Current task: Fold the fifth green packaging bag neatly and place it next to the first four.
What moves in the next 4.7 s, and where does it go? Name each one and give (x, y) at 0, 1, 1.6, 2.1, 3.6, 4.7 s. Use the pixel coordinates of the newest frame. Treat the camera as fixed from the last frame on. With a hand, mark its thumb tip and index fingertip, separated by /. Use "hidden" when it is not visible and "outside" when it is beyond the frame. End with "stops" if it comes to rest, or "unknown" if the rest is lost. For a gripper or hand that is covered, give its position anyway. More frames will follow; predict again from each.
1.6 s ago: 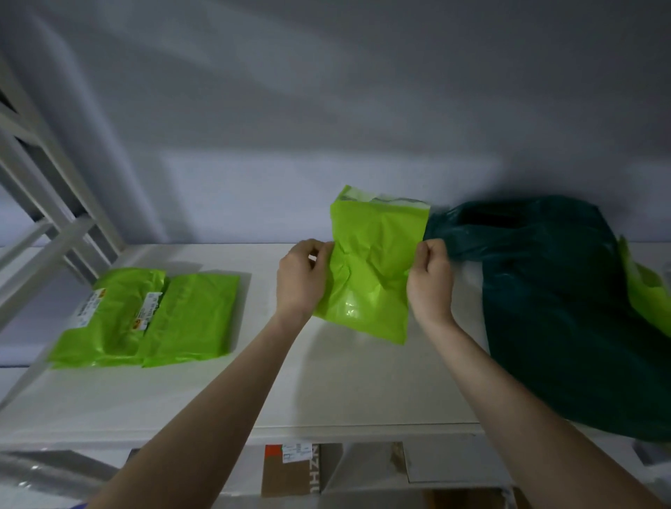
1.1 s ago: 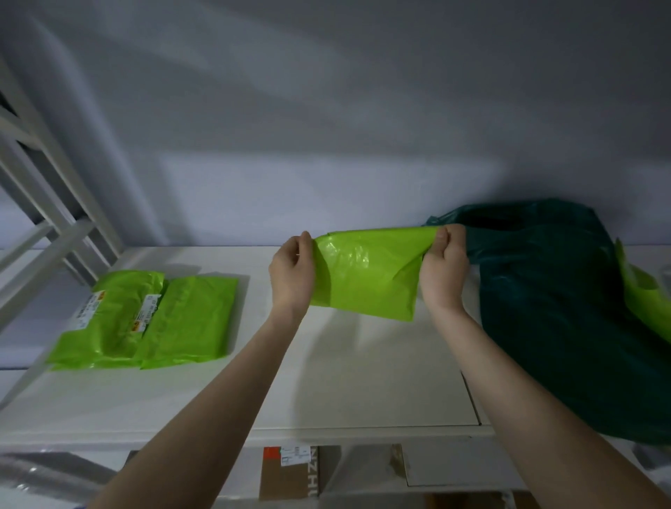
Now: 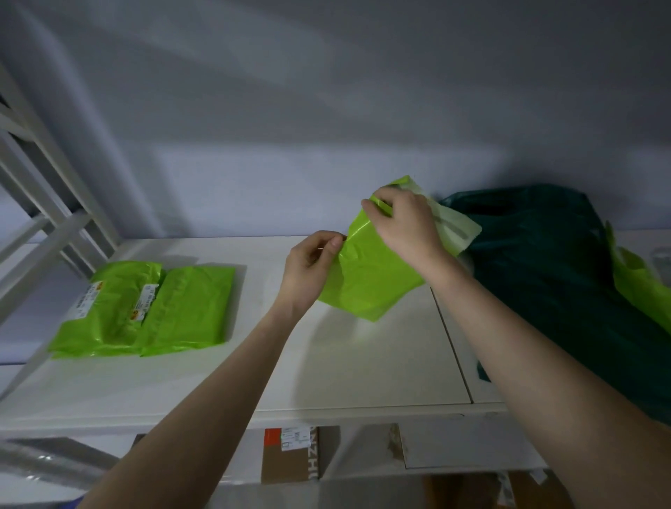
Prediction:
lime green mailer bag: (383, 262) (351, 229) (347, 248) (344, 247) (340, 312) (339, 310)
left hand: (337, 240)/(346, 244) (318, 233)/(326, 238) (306, 232)/(317, 232) (305, 224)/(311, 220) (313, 286)/(292, 277) (336, 328)/(333, 312)
right hand: (364, 199)/(382, 217) (404, 208)/(419, 215) (397, 234)/(404, 251) (400, 240)/(400, 259) (366, 293)/(377, 295) (338, 327)/(343, 311)

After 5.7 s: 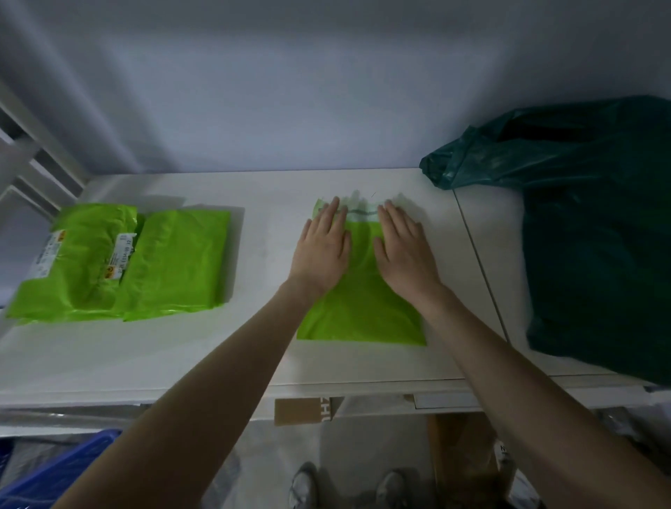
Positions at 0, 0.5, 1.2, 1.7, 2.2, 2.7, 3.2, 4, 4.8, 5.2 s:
lime green mailer bag: (361, 275) (362, 278) (360, 274) (367, 276) (375, 284) (370, 269) (373, 280) stops
left hand: (348, 230)/(342, 202) (357, 246)/(339, 212) (333, 227)/(317, 200) (333, 257)/(311, 236) (339, 264)/(339, 255) (331, 265)/(338, 240) (296, 239)/(318, 232) (337, 261)/(340, 245) (340, 275)/(332, 254) (341, 276)/(331, 252)
right hand: (377, 233)/(381, 203) (364, 242)/(385, 214) (378, 232)/(398, 200) (414, 270)/(421, 249) (415, 283)/(421, 252) (409, 262)/(410, 254) (424, 259)/(422, 250) (413, 272)/(435, 248) (415, 283)/(429, 259) (414, 286)/(425, 262)

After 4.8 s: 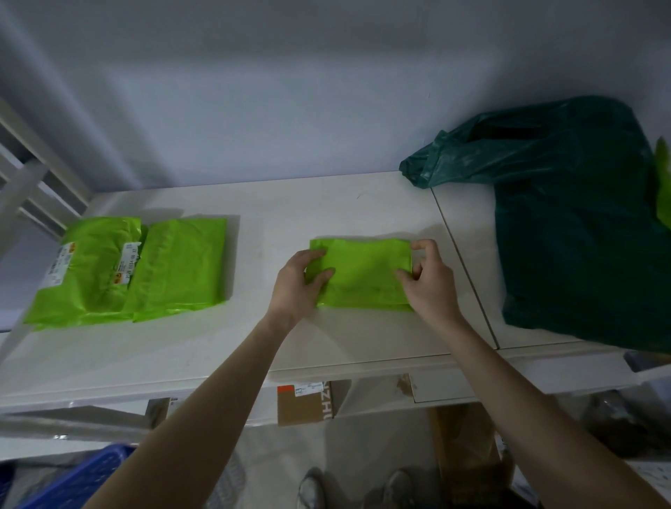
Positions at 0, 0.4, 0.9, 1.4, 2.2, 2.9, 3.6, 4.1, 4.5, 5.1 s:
lime green mailer bag: (362, 273) (362, 273) (367, 273) (368, 274) (357, 274) (354, 273) (359, 264) (359, 242) (361, 236) (360, 236)
left hand: (331, 269)/(323, 250) (332, 270)/(322, 249) (328, 265)/(320, 233) (363, 267)/(356, 235) (362, 269)/(361, 240) (352, 260)/(339, 229) (306, 313)/(314, 289) (319, 285)/(321, 263) (322, 272)/(326, 250) (319, 278)/(325, 252)
right hand: (399, 271)/(410, 249) (399, 274)/(407, 252) (400, 263)/(412, 233) (388, 256)/(414, 213) (364, 262)/(366, 255) (363, 262)/(372, 236) (323, 314)/(331, 291) (327, 282)/(336, 268) (330, 273)/(339, 268) (364, 278)/(373, 260)

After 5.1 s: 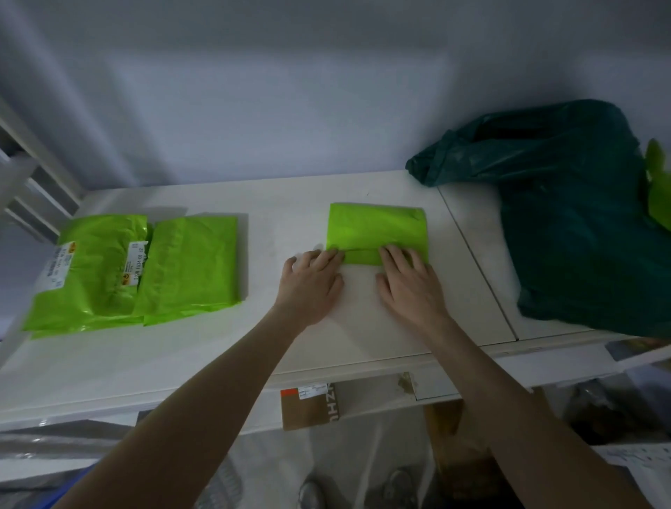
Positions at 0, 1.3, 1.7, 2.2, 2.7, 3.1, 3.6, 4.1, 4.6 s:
lime green mailer bag: (377, 233) (377, 234) (357, 231) (341, 269) (339, 251) (262, 237) (180, 252) (180, 263) (189, 262)
left hand: (341, 275)/(340, 250) (349, 277)/(340, 250) (369, 289)/(346, 286) (318, 261)/(289, 242) (307, 246)/(299, 216) (220, 234)/(220, 208) (147, 243)/(136, 214) (159, 255)/(173, 223) (176, 231)/(179, 196)
right hand: (382, 275)/(388, 257) (394, 279)/(418, 270) (408, 281)/(432, 252) (364, 259)/(387, 246) (361, 251)/(363, 241) (283, 233)/(283, 191) (198, 249)/(210, 227) (189, 246)/(224, 227) (223, 232)/(237, 198)

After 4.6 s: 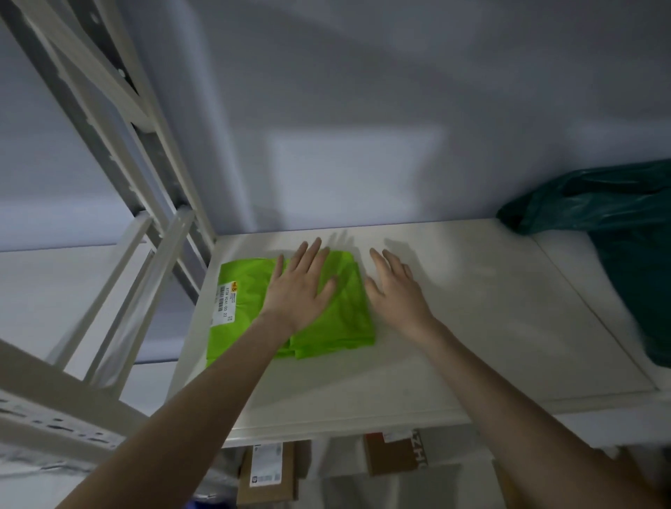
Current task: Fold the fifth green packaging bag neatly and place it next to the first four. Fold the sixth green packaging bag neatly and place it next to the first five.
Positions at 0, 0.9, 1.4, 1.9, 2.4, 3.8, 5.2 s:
lime green mailer bag: outside outside outside outside outside (501, 255) (485, 289)
left hand: (339, 275)/(326, 243) (651, 211)/(629, 180) outside outside outside (454, 254)/(447, 258) (487, 274)/(483, 249)
right hand: (365, 275)/(372, 245) outside outside outside outside (509, 238)/(507, 250) (512, 291)/(512, 277)

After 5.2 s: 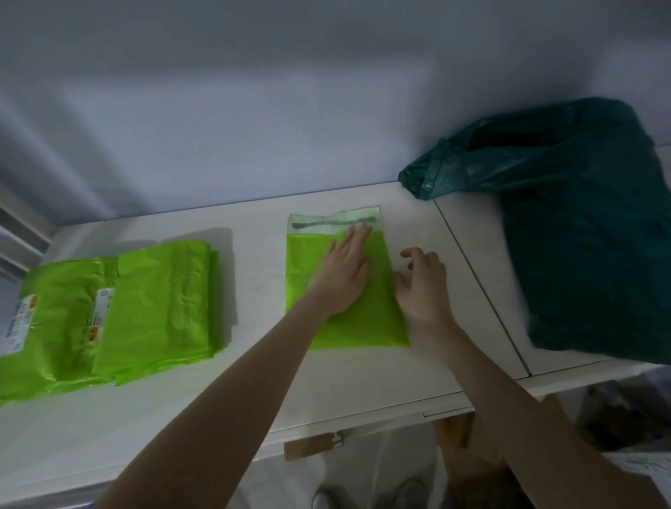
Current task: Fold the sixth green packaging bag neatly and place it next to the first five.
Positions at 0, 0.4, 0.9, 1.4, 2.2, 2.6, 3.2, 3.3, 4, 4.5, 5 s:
lime green mailer bag: (341, 283) (336, 279) (336, 275) (342, 298) (345, 297) (344, 291) (343, 306) (343, 300) stops
left hand: (366, 257)/(366, 226) (335, 298)/(333, 282) (335, 297)/(323, 258) (305, 263)/(304, 249) (333, 261)/(301, 222) (325, 251)/(287, 215) (297, 292)/(286, 282) (296, 291)/(296, 284) (302, 267)/(304, 266) (310, 288)/(295, 250) (296, 282)/(286, 290)
right hand: (397, 274)/(400, 257) (336, 285)/(345, 273) (340, 295)/(343, 268) (364, 269)/(361, 245) (339, 257)/(362, 225) (351, 247)/(370, 212) (375, 291)/(387, 267) (379, 292)/(380, 278) (391, 243)/(382, 256) (382, 287)/(401, 272) (388, 291)/(397, 272)

